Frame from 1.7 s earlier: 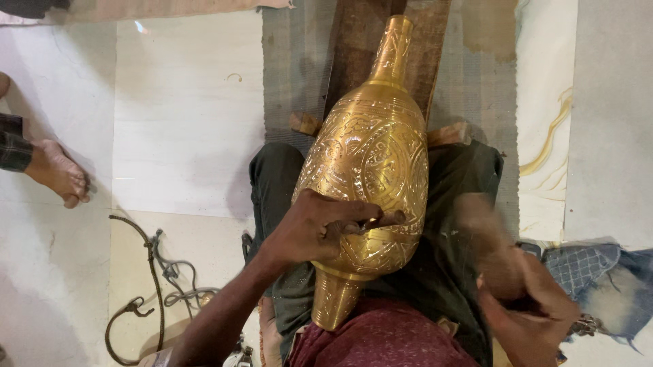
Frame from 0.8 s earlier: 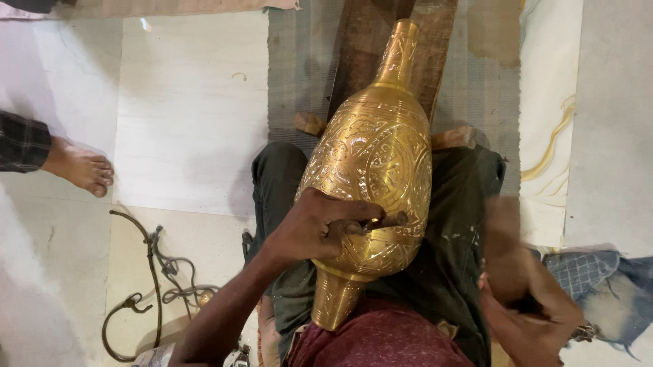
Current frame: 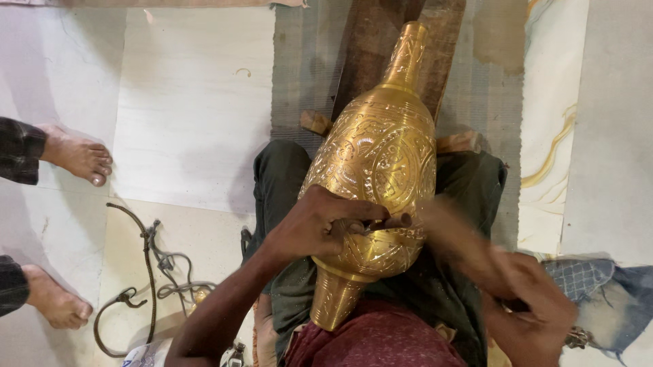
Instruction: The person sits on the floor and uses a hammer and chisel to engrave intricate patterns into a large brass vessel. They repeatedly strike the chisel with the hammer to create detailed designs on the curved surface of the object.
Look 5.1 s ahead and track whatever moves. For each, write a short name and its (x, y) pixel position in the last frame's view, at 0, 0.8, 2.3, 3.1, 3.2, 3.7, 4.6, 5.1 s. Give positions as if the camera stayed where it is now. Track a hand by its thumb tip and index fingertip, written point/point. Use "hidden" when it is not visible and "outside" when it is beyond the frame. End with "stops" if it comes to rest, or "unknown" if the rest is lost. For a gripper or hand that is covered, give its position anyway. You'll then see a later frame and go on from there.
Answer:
wooden mallet stick: (472, 253) (472, 251) (490, 233) (439, 182) (416, 175) (389, 149) (356, 128) (352, 144)
small metal chisel: (390, 222) (390, 221) (385, 209) (333, 181) (338, 181) stops
left hand: (340, 233)/(383, 209) (343, 230)/(384, 209) (346, 218)/(377, 196) (342, 204)/(336, 173) (344, 204)/(339, 174) (345, 203)/(348, 180) (343, 208)/(345, 177) (340, 212)/(339, 175)
right hand: (486, 291)/(505, 253) (491, 294)/(506, 255) (495, 276)/(512, 224) (463, 245)/(465, 185) (468, 230)/(459, 167) (476, 176)/(419, 120) (431, 176)/(381, 118) (438, 167)/(378, 120)

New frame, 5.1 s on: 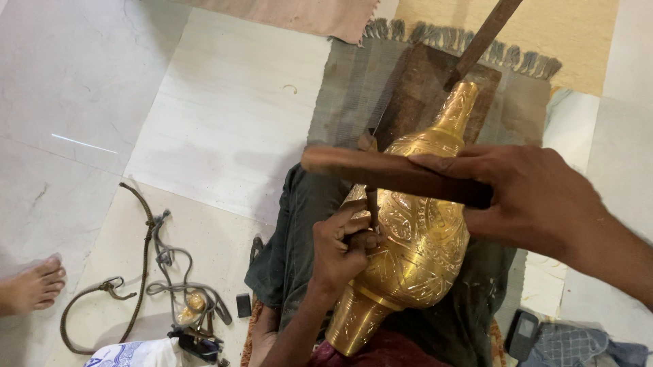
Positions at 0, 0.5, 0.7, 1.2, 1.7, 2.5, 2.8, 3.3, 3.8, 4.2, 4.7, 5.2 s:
wooden mallet stick: (396, 174) (388, 151) (388, 149) (389, 182) (392, 162) (394, 181) (390, 156) (393, 132) (395, 178) (390, 141) (399, 146) (401, 161)
right hand: (476, 211)/(425, 158) (460, 206)/(415, 148) (462, 206)/(419, 148) (459, 207)/(407, 151) (467, 207)/(422, 156) (467, 206)/(419, 154) (466, 201)/(419, 151) (463, 202)/(410, 141) (472, 207)/(427, 160) (466, 209)/(417, 151) (474, 204)/(430, 148) (475, 206)/(434, 153)

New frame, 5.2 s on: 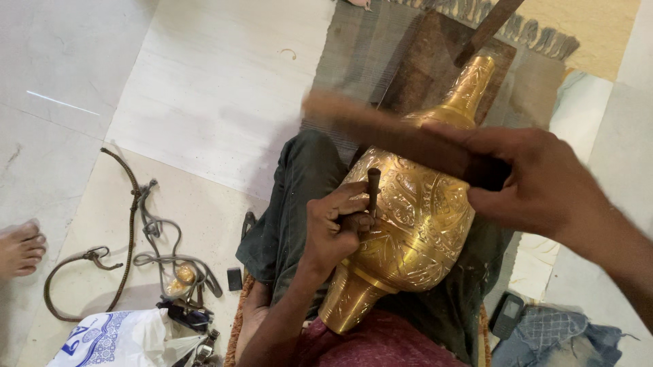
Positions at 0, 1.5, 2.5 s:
wooden mallet stick: (406, 140) (410, 177) (446, 183)
left hand: (359, 217)/(372, 189) (368, 219)/(376, 203) (365, 219)/(373, 204)
right hand: (479, 190)/(441, 133) (482, 211)/(439, 147) (523, 234)/(483, 168)

